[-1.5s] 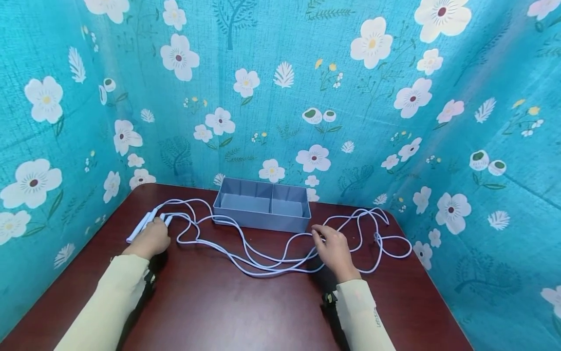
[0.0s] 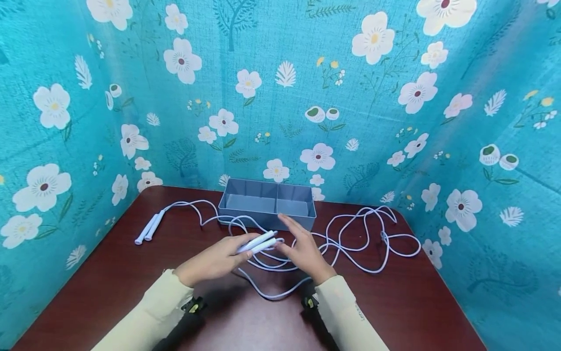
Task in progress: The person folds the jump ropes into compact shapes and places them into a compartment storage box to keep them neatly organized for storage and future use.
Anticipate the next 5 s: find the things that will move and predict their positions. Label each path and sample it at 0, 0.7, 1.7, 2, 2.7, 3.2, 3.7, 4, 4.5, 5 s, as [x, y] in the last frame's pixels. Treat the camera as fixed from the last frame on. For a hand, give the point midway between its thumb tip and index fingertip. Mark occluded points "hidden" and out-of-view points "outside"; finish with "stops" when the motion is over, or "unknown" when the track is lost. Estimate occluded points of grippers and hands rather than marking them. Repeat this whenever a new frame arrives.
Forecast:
light blue jump rope: [259, 244] [263, 251] [258, 248] [254, 232] [270, 219] [273, 223] [272, 224] [271, 224] [265, 227] [265, 245]
left hand: [263, 246] [265, 267] [258, 261] [255, 247] [268, 228] [267, 229] [265, 228] [265, 228] [262, 229] [263, 245]
right hand: [282, 229] [277, 235] [300, 236] [303, 225] [282, 229] [269, 246] [266, 245] [271, 246] [267, 247] [271, 244]

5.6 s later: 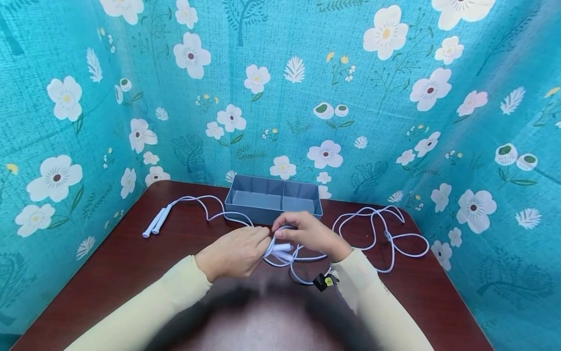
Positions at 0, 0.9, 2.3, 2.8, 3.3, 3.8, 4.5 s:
light blue jump rope: [279, 251] [276, 228] [271, 239] [279, 244] [279, 245] [281, 240] [269, 213]
left hand: [272, 249] [268, 225] [264, 237] [269, 237] [269, 237] [268, 232] [259, 208]
right hand: [278, 236] [275, 236] [279, 244] [278, 236] [280, 232] [282, 229] [265, 243]

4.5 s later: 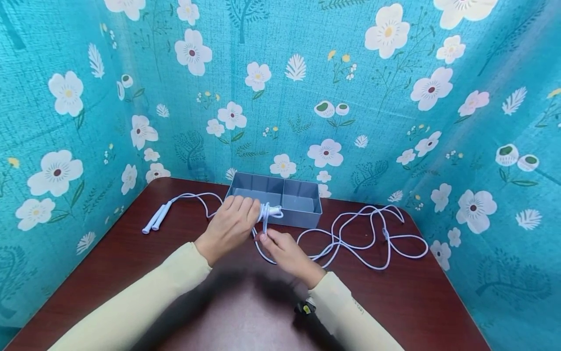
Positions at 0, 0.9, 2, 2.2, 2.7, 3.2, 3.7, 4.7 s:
light blue jump rope: [268, 212] [261, 213] [276, 228] [275, 227] [274, 220] [268, 208] [258, 195] [270, 212]
left hand: [259, 207] [252, 207] [268, 222] [266, 221] [264, 213] [258, 203] [249, 191] [261, 207]
right hand: [264, 241] [276, 242] [290, 200] [290, 198] [281, 202] [281, 215] [272, 228] [291, 217]

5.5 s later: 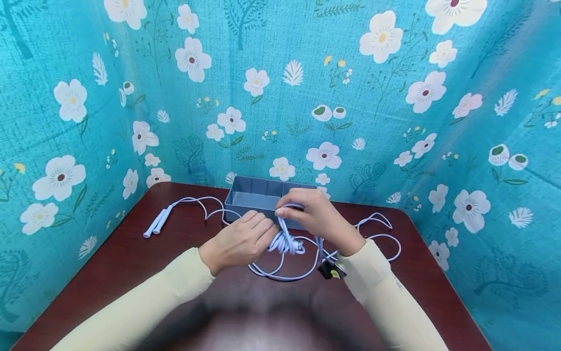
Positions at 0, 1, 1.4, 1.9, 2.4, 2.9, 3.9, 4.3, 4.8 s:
light blue jump rope: [284, 243] [271, 215] [255, 200] [251, 200] [261, 215] [272, 233] [281, 247] [280, 239] [274, 217]
left hand: [278, 232] [261, 207] [247, 197] [245, 199] [254, 210] [266, 226] [275, 236] [273, 228] [264, 209]
right hand: [282, 213] [275, 229] [269, 255] [287, 249] [294, 223] [294, 206] [284, 213] [283, 216] [277, 223]

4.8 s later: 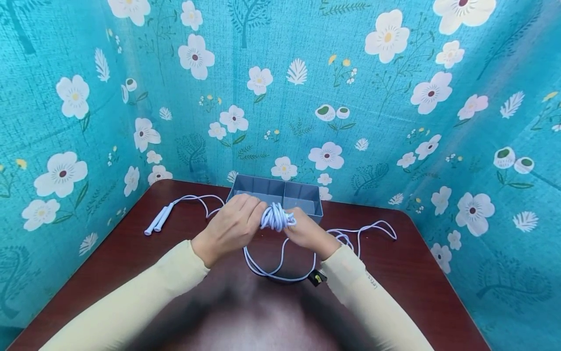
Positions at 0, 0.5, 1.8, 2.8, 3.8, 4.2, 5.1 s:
light blue jump rope: [276, 217] [266, 202] [267, 205] [283, 231] [275, 211] [270, 206] [265, 193]
left hand: [267, 209] [254, 195] [256, 201] [273, 223] [263, 201] [258, 200] [251, 194]
right hand: [279, 223] [268, 234] [287, 213] [288, 205] [267, 220] [269, 234] [278, 239]

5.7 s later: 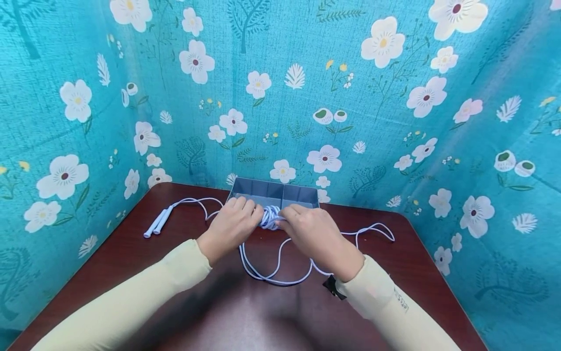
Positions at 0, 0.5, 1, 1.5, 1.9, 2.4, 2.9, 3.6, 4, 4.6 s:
light blue jump rope: [271, 217] [278, 237] [280, 242] [280, 221] [270, 200] [264, 198] [271, 208] [279, 230] [280, 236] [286, 228]
left hand: [261, 214] [266, 229] [269, 228] [267, 211] [256, 197] [250, 194] [259, 205] [266, 225] [268, 228] [273, 219]
right hand: [283, 220] [282, 213] [277, 214] [275, 219] [255, 229] [256, 239] [277, 229] [290, 219] [296, 216] [293, 211]

